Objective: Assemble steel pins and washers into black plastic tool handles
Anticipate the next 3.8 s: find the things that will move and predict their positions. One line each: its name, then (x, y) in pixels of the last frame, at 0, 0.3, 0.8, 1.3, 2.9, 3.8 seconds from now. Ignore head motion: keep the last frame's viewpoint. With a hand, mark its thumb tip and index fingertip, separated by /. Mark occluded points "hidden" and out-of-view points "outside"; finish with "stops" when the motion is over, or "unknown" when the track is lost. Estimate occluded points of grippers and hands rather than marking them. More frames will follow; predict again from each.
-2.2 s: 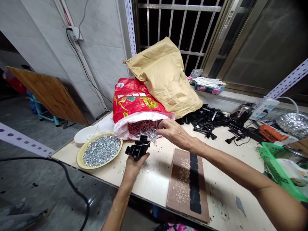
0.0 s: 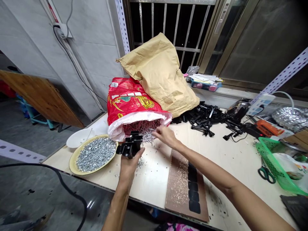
bunch of black plastic tool handles: (130, 146) (132, 146) (144, 142) (148, 146) hidden (180, 134)
right hand: (151, 135)/(154, 137) (163, 137)/(163, 139) (158, 130)/(154, 133) (150, 136)/(147, 136) (164, 130)/(162, 128) (182, 140)/(175, 130)

